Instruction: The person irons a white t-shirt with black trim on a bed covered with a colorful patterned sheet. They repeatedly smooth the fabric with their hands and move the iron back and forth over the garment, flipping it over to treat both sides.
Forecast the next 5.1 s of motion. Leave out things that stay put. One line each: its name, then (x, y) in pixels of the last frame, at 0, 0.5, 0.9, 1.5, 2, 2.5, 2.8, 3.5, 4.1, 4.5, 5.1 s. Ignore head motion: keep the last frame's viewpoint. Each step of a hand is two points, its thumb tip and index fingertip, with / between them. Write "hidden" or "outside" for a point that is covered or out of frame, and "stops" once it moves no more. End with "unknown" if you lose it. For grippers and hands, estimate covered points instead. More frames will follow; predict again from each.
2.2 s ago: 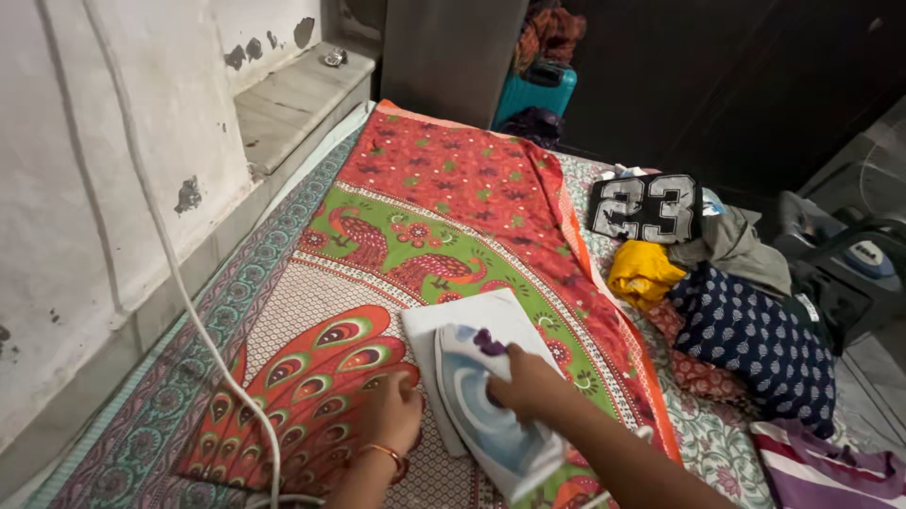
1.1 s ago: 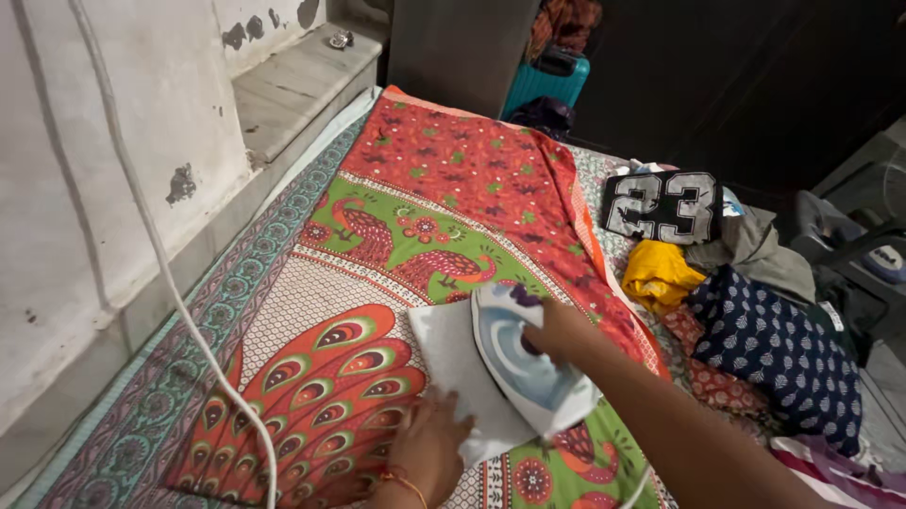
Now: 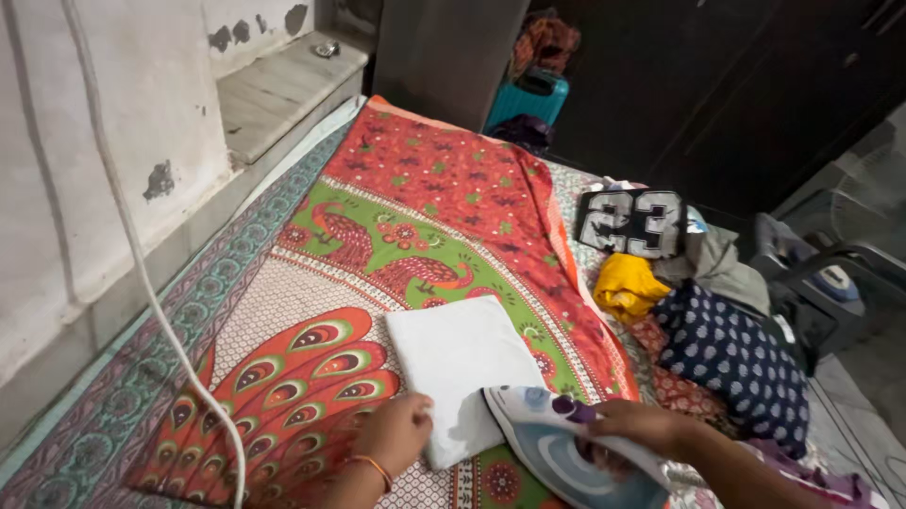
white and blue steam iron: (578, 450) (647, 460) (664, 463) (682, 453) (641, 442) (617, 436) (610, 432) (648, 467) (675, 464) (624, 452) (440, 377)
left hand: (428, 418)/(429, 404) (402, 391)/(403, 381) (402, 391)/(401, 383) (404, 392)/(403, 384) (402, 388)/(402, 382) (401, 386)/(401, 380) (401, 385)/(400, 381) (400, 388)/(398, 384) (402, 389)/(400, 384) (403, 392)/(401, 385) (373, 363)/(370, 353)
right hand: (588, 426)/(588, 445) (661, 424)/(671, 461) (677, 428)/(689, 462) (689, 416)/(698, 447) (643, 411)/(658, 440) (624, 401)/(637, 431) (606, 401)/(621, 424) (666, 446)/(671, 454) (701, 479)/(706, 466) (645, 466)/(645, 453) (433, 349)/(452, 362)

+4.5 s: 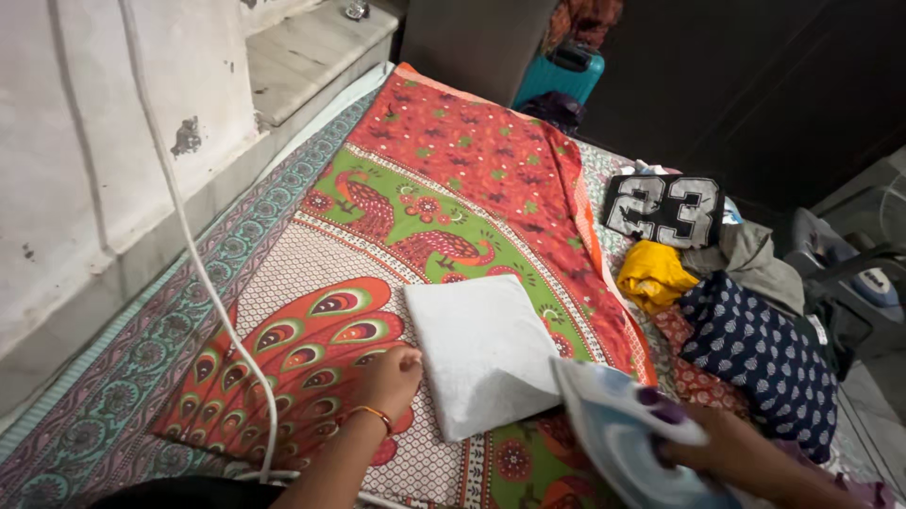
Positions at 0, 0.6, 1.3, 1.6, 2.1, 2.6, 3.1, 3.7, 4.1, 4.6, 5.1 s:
white and blue steam iron: (637, 438) (456, 351) (475, 414) (465, 379) (461, 350) (477, 394) (467, 334) (502, 381) (489, 318) (534, 405) (522, 315)
left hand: (418, 363)/(417, 356) (390, 333)/(388, 323) (394, 334)/(390, 324) (390, 331)/(390, 328) (377, 329)/(382, 334) (390, 332)/(393, 338) (389, 330)/(390, 332) (431, 372)/(418, 345) (430, 381)/(418, 350) (463, 403)/(446, 352) (461, 408)/(443, 352)
right hand: (658, 454)/(659, 442) (452, 323)/(469, 338) (492, 427)/(497, 423) (466, 361)/(477, 371) (459, 327)/(476, 344) (485, 388)/(490, 385) (469, 309)/(488, 323) (503, 370)/(512, 366) (490, 305)/(506, 319) (542, 408)/(552, 404) (518, 290)/(533, 307)

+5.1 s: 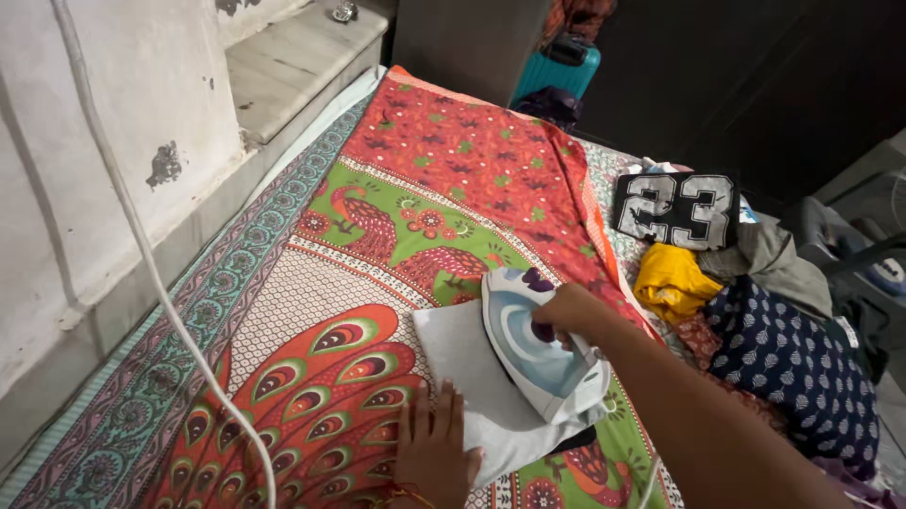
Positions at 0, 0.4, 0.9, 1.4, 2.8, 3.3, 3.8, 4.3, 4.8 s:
white and blue steam iron: (542, 344) (594, 442) (585, 378) (576, 358) (518, 327) (544, 447) (648, 410) (547, 424) (507, 326)
folded white t-shirt: (495, 390) (495, 390) (495, 390) (495, 390) (495, 390) (495, 390) (521, 376) (508, 372) (508, 372)
left hand: (481, 454)/(458, 390) (480, 456)/(457, 395) (506, 492)/(505, 434) (501, 466)/(506, 440) (393, 380)/(386, 364) (389, 378)/(383, 367) (471, 315)/(462, 295) (402, 297)/(395, 290) (387, 331)/(376, 307)
right hand: (536, 315)/(554, 334) (601, 432)/(615, 440) (584, 359)/(602, 371) (575, 338)/(595, 355) (534, 320)/(529, 300) (575, 438)/(569, 418) (676, 423)/(679, 394) (594, 434)/(583, 408) (519, 308)/(518, 297)

